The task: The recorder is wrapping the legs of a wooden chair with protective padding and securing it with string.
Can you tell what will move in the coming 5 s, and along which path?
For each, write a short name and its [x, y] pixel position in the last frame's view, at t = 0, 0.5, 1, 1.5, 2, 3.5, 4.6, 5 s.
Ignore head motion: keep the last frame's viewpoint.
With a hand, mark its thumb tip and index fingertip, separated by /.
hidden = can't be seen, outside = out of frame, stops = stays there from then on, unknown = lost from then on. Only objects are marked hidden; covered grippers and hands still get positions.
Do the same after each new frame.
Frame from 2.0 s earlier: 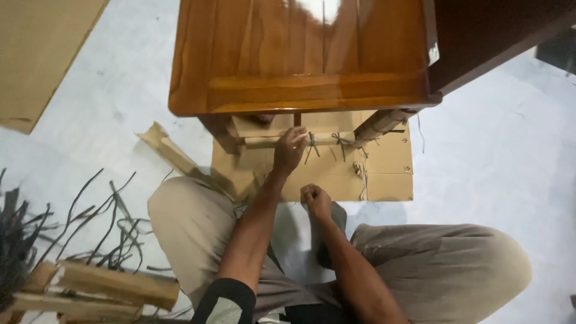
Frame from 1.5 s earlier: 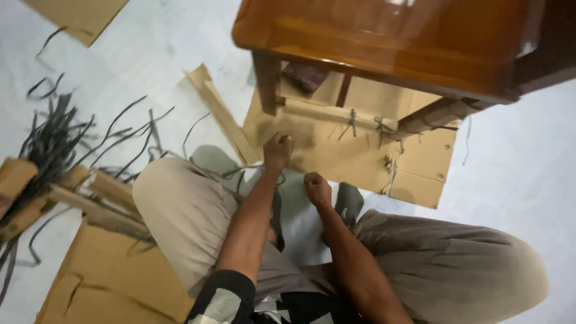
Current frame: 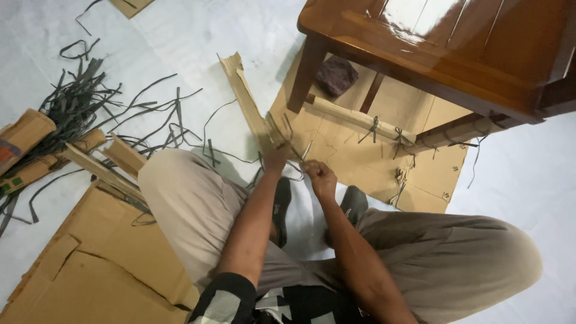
black tie string: [300, 159] [302, 157] [313, 170] [342, 163] [340, 161] [339, 161] [334, 164] [326, 164]
black tie string: [277, 135] [286, 133] [281, 124] [298, 134] [291, 141] [309, 147] stops
left hand: [288, 145]/[286, 147] [295, 142]/[294, 144] [280, 136]/[281, 142] [325, 150]/[325, 147] [307, 167]/[305, 170] [325, 134]/[332, 129] [333, 113]/[339, 105] [335, 135]/[340, 121]
right hand: [304, 167]/[307, 166] [303, 167]/[307, 162] [343, 142]/[344, 150] [370, 135]/[365, 136] [399, 142]/[393, 144] [332, 142]/[325, 144] [339, 157]/[338, 165] [339, 145]/[339, 153]

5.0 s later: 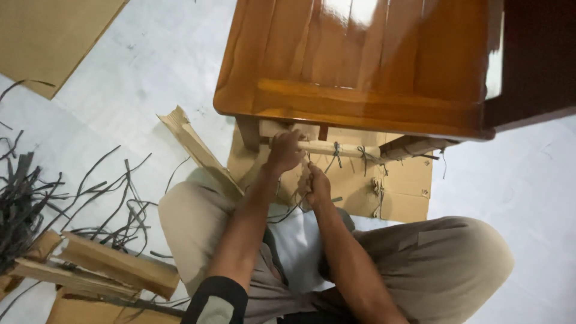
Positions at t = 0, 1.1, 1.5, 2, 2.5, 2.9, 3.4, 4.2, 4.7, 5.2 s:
black tie string: [303, 184] [302, 187] [305, 163] [311, 144] [314, 144] [309, 151] [314, 157] [312, 158] [309, 157] [307, 158]
left hand: [303, 153]/[304, 138] [308, 143]/[305, 142] [308, 140]/[307, 138] [306, 141]/[303, 140] [306, 139]/[309, 140] [311, 138]/[309, 144] [314, 145]/[310, 150] [311, 144]/[307, 154] [307, 136]/[307, 143] [305, 136]/[306, 142]
right hand: [310, 164]/[312, 171] [306, 163]/[313, 166] [307, 166]/[302, 166] [314, 137]/[313, 146] [316, 131]/[315, 135] [334, 152]/[322, 161] [305, 165]/[311, 159] [303, 163]/[309, 163] [303, 174]/[306, 180] [311, 170]/[307, 168]

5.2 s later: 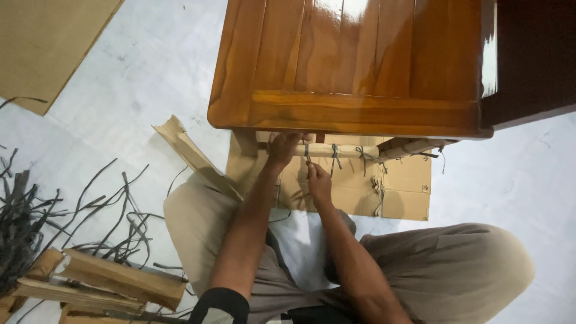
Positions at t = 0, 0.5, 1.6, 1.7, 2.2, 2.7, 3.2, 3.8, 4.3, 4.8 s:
black tie string: [307, 152] [308, 156] [310, 145] [311, 144] [306, 145] [307, 145] [309, 142] stops
left hand: [304, 130]/[305, 136] [311, 136]/[315, 135] [313, 145]/[315, 141] [314, 146]/[317, 141] [304, 138]/[306, 137] [309, 142]/[311, 140] [312, 144]/[312, 144] [311, 142]/[312, 140] [308, 141]/[311, 138] [307, 149]/[310, 142]
right hand: [312, 164]/[307, 163] [313, 168]/[313, 169] [311, 139]/[307, 138] [308, 143]/[306, 146] [315, 147]/[312, 150] [307, 158]/[307, 156] [311, 146]/[309, 141] [316, 143]/[314, 146] [312, 147]/[312, 147] [317, 142]/[313, 148]

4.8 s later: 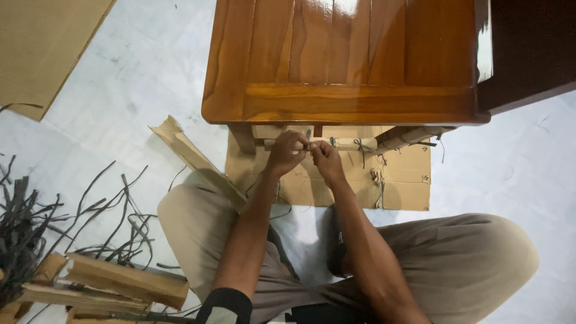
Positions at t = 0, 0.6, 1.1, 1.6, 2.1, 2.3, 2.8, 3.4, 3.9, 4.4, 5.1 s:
left hand: [304, 152]/[307, 145] [305, 150]/[302, 142] [299, 138]/[298, 137] [293, 129]/[290, 132] [300, 137]/[301, 138] [303, 141]/[304, 138] [308, 147]/[305, 132] [307, 146]/[306, 143] [306, 146]/[306, 143] [306, 147]/[306, 144] [305, 143]/[306, 139]

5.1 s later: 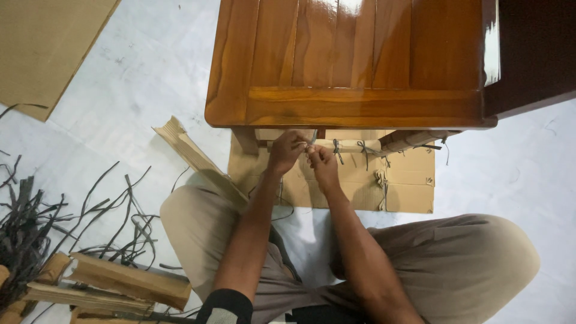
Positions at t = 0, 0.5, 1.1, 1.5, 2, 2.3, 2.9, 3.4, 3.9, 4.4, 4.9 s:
black tie string: [311, 143] [313, 144] [312, 145] [310, 150] [307, 149] [307, 149] [295, 156] stops
black tie string: [288, 215] [288, 215] [288, 215] [288, 215] [288, 215] [288, 215] [288, 215] [268, 221] [242, 221] [225, 243] [233, 228]
left hand: [305, 146]/[306, 141] [309, 151]/[310, 147] [308, 148]/[307, 145] [302, 144]/[304, 141] [299, 141]/[300, 140] [300, 137]/[302, 132] [297, 150]/[288, 134] [260, 183]/[260, 180] [223, 213]/[227, 207] [202, 220]/[203, 214] [243, 196]/[242, 187]
right hand: [311, 150]/[310, 153] [314, 149]/[313, 149] [313, 146]/[314, 152] [312, 157]/[312, 161] [312, 165]/[312, 171] [308, 169]/[310, 175] [298, 191]/[299, 191] [281, 204]/[278, 203] [267, 217]/[261, 204] [238, 201]/[239, 200] [245, 198]/[247, 192]

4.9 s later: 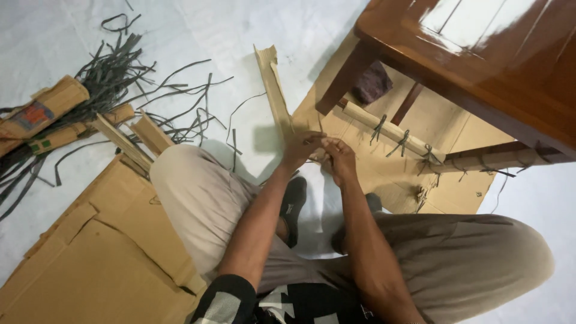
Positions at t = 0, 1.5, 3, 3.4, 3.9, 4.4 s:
black tie string: [317, 153] [348, 161] [359, 152] [369, 137] [379, 126] [384, 122]
left hand: [324, 140]/[324, 134] [362, 127]/[373, 124] [382, 117]/[379, 121] [373, 122]/[372, 123] [371, 120]/[372, 121] [376, 129]/[383, 118]
right hand: [326, 143]/[327, 140] [360, 153]/[358, 159] [364, 145]/[361, 140] [371, 134]/[365, 140] [380, 121]/[374, 126] [403, 110]/[386, 121]

